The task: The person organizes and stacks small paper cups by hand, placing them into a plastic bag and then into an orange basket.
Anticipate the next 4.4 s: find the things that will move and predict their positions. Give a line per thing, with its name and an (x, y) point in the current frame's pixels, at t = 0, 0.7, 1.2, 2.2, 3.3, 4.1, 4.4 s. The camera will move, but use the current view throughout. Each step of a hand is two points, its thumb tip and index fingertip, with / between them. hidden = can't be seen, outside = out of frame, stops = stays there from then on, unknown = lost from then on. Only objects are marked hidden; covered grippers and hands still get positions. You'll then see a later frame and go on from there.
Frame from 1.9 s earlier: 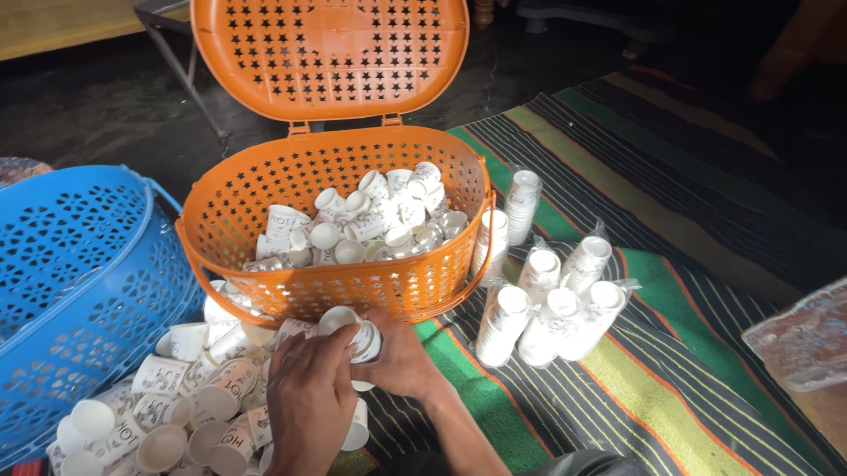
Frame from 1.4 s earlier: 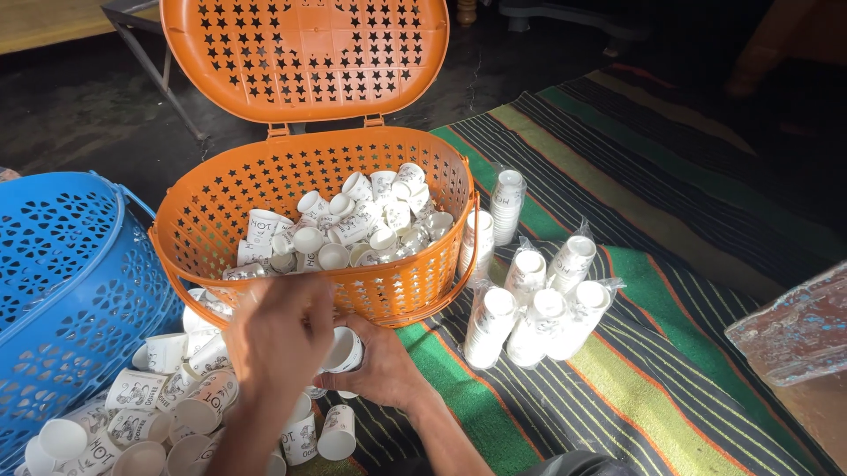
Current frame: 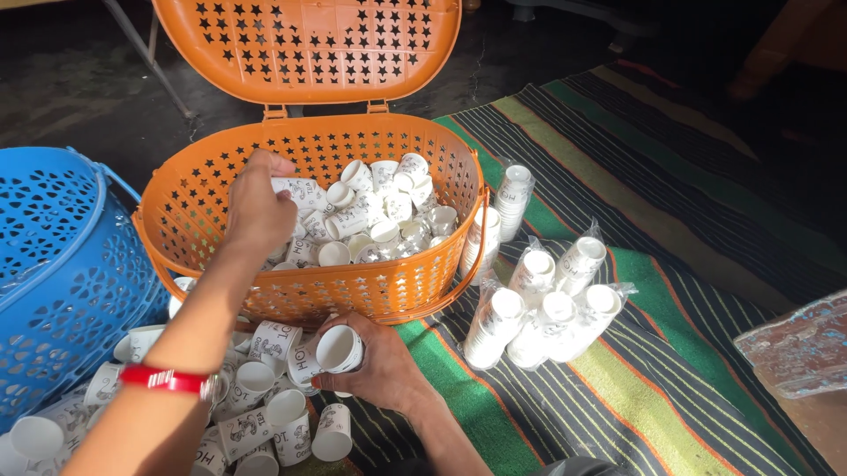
white printed paper cup: (295, 194) (332, 346) hidden hidden hidden hidden hidden
white printed paper cup: hidden hidden hidden hidden (331, 236) (336, 332) hidden
left hand: (286, 201)/(287, 179) (335, 385)/(358, 341) (366, 215)/(356, 193) (361, 282)/(377, 255) (319, 224)/(322, 207) (342, 361)/(347, 334) (333, 302)/(327, 293)
right hand: (316, 390)/(323, 339) (329, 368)/(333, 324) (316, 375)/(333, 331) (319, 374)/(339, 333) (313, 378)/(331, 337) (322, 359)/(329, 326) (321, 361)/(331, 324)

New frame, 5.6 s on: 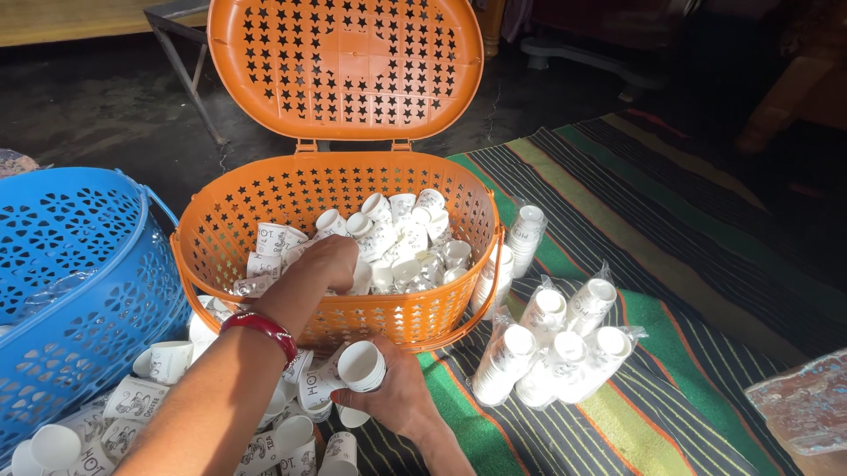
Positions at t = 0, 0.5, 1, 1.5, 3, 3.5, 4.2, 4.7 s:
white printed paper cup: (359, 275) (343, 253) (357, 351) hidden hidden hidden hidden hidden
white printed paper cup: hidden hidden hidden hidden (346, 245) (343, 350) hidden hidden
left hand: (343, 289)/(339, 272) (369, 259)/(335, 203) (382, 368)/(376, 332) (369, 241)/(354, 231) (368, 255)/(346, 222) (359, 370)/(358, 327) (379, 277)/(362, 267) (385, 293)/(369, 287)
right hand: (334, 399)/(355, 362) (332, 398)/(351, 357) (354, 375)/(357, 342) (333, 400)/(347, 360) (333, 402)/(350, 349) (341, 394)/(353, 351) (339, 401)/(358, 357) (342, 403)/(359, 356)

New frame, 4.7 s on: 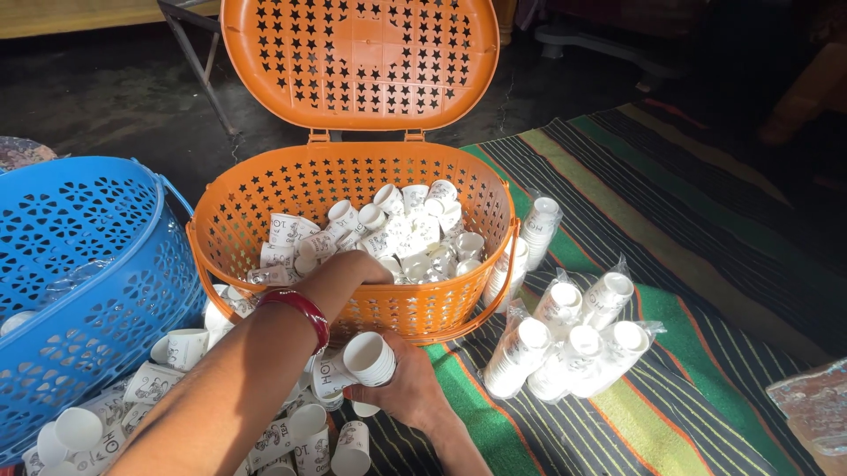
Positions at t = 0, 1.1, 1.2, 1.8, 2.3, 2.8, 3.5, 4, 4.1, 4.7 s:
white printed paper cup: hidden (374, 261) (377, 289) (380, 361) hidden hidden hidden hidden hidden hidden
white printed paper cup: hidden hidden hidden hidden hidden hidden (395, 214) (373, 289) (368, 318) (352, 328)
left hand: (390, 285)/(375, 277) (350, 266)/(357, 203) (341, 328)/(366, 254) (372, 362)/(386, 330) (384, 200)/(381, 198) (384, 202)/(383, 201) (380, 213)/(378, 200) (372, 311)/(377, 292) (370, 338)/(371, 324) (357, 350)/(357, 322)
right hand: (346, 396)/(364, 348) (340, 396)/(360, 347) (341, 397)/(358, 348) (352, 379)/(363, 345) (345, 383)/(368, 344) (345, 382)/(362, 329) (348, 384)/(367, 342) (345, 385)/(359, 336) (346, 382)/(361, 341) (349, 373)/(364, 339)

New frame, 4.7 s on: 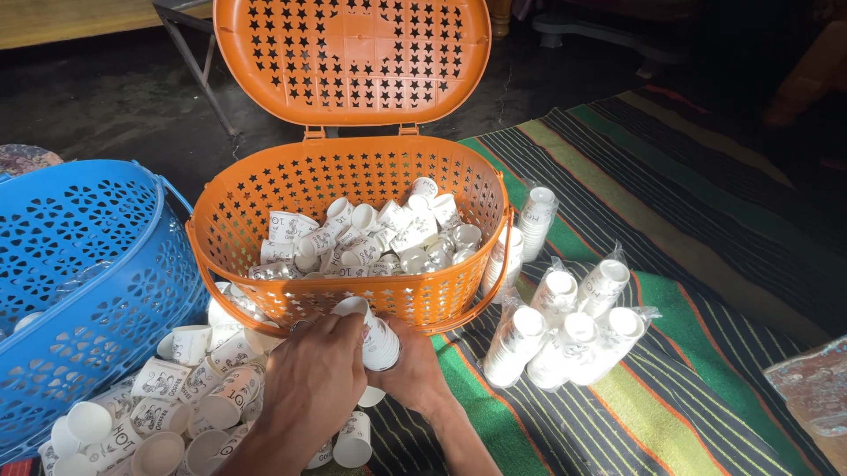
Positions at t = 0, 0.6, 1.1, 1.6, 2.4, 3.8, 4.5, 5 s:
white printed paper cup: hidden hidden hidden (367, 218) (362, 318) hidden hidden hidden
left hand: (360, 339)/(360, 312) (388, 214)/(375, 218) (362, 244)/(365, 245) (339, 216)/(348, 217) (361, 342)/(366, 315) (371, 285)/(379, 278) (358, 245)/(378, 205) (340, 267)/(364, 192)

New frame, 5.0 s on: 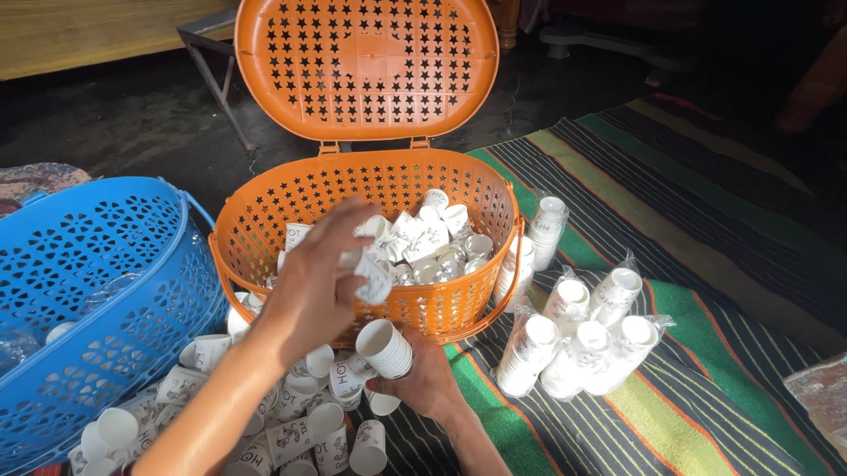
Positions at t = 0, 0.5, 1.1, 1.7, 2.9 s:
white printed paper cup: (372, 278) (397, 347) hidden hidden hidden
left hand: (350, 283)/(373, 210) (407, 358)/(421, 301) (370, 303)/(365, 278) (372, 283)/(360, 265) (333, 235)/(323, 225)
right hand: (366, 389)/(383, 341) (377, 372)/(386, 325) (365, 384)/(380, 333) stops

